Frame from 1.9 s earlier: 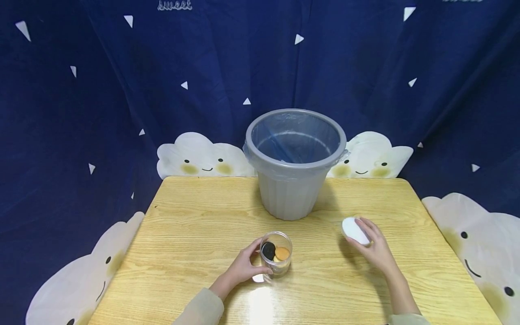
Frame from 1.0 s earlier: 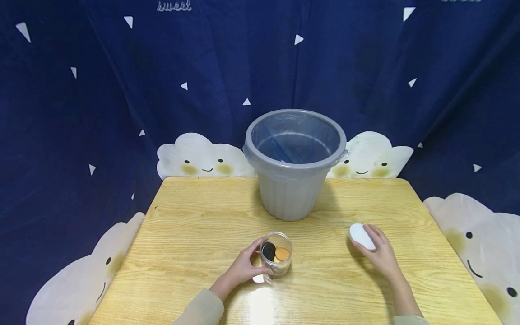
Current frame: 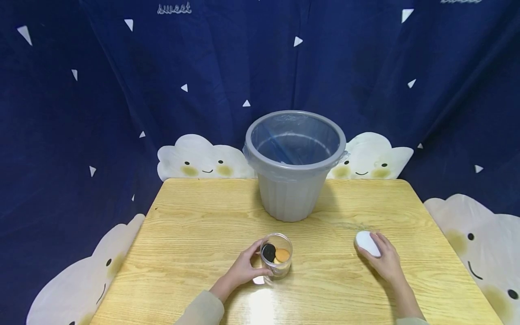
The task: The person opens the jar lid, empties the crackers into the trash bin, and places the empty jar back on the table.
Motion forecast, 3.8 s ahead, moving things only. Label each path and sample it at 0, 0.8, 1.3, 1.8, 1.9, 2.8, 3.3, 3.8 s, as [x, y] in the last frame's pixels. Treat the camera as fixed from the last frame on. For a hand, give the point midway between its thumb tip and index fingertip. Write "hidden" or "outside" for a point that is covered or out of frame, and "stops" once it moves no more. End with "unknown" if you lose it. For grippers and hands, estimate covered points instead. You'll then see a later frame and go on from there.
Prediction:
right hand: [367, 241] [367, 243] [367, 245] [366, 246] [366, 246] [374, 221] [375, 198] [373, 179]

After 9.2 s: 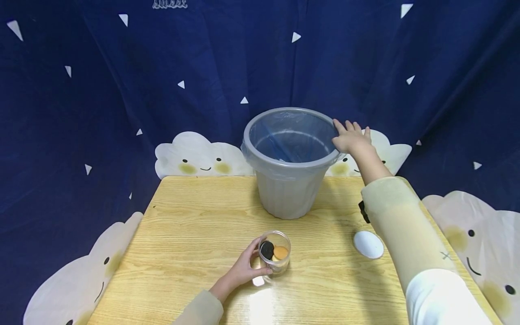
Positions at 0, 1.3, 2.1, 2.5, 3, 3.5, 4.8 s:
clear plastic jar: [275, 252] [275, 252] [276, 252] [269, 248] [261, 240] [250, 227] [228, 187]
pile of orange and black crackers: [275, 252] [275, 252] [276, 251] [268, 246] [261, 240] [249, 227] [229, 189]
left hand: [271, 252] [276, 253] [277, 252] [271, 247] [263, 238] [253, 223] [231, 186]

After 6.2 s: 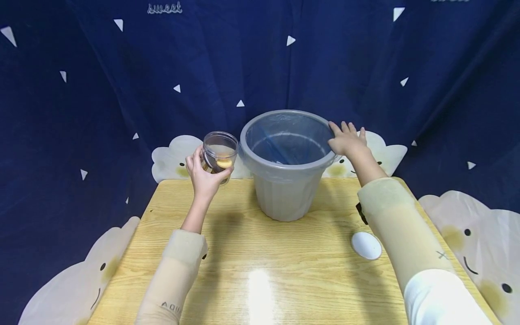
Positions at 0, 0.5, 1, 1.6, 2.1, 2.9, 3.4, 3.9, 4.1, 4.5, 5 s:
clear plastic jar: [219, 155] [221, 148] [223, 141] [227, 131] [233, 126] [242, 125] [245, 124] stops
pile of orange and black crackers: [220, 162] [220, 156] [220, 148] [222, 138] [228, 133] [237, 130] [240, 128] [243, 129] [243, 129] [246, 128] [249, 131]
left hand: [221, 157] [223, 150] [226, 142] [231, 133] [236, 128] [246, 127] [249, 125] stops

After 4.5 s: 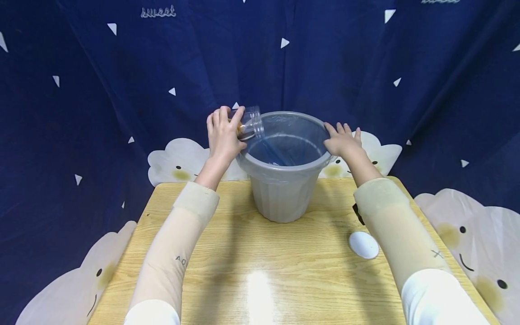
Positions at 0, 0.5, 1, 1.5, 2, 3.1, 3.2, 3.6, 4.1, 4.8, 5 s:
clear plastic jar: [241, 125] [242, 125] [244, 125] [246, 125] [248, 124] [252, 125] [252, 125] [253, 126] stops
pile of orange and black crackers: [241, 130] [245, 133] [247, 135] [250, 135] [252, 136] [260, 134] [260, 134] [262, 135] stops
left hand: [247, 126] [248, 126] [249, 126] [252, 126] [254, 126] [260, 120] [259, 120] [261, 121] [260, 123] [263, 126] [263, 127]

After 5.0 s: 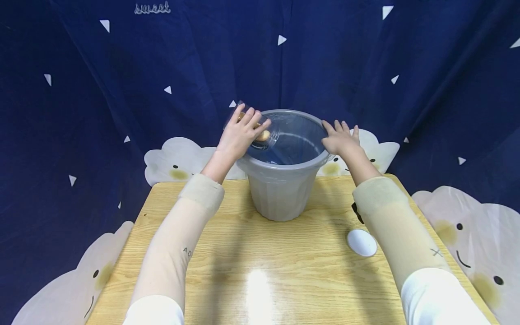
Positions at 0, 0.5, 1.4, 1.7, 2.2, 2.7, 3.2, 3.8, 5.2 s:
clear plastic jar: [253, 126] [252, 126] [247, 123] [247, 123] [247, 124] [248, 124] [244, 126] [237, 131] [233, 153]
left hand: [261, 125] [262, 126] [259, 120] [259, 120] [256, 120] [255, 118] [249, 125] [245, 131] [238, 156]

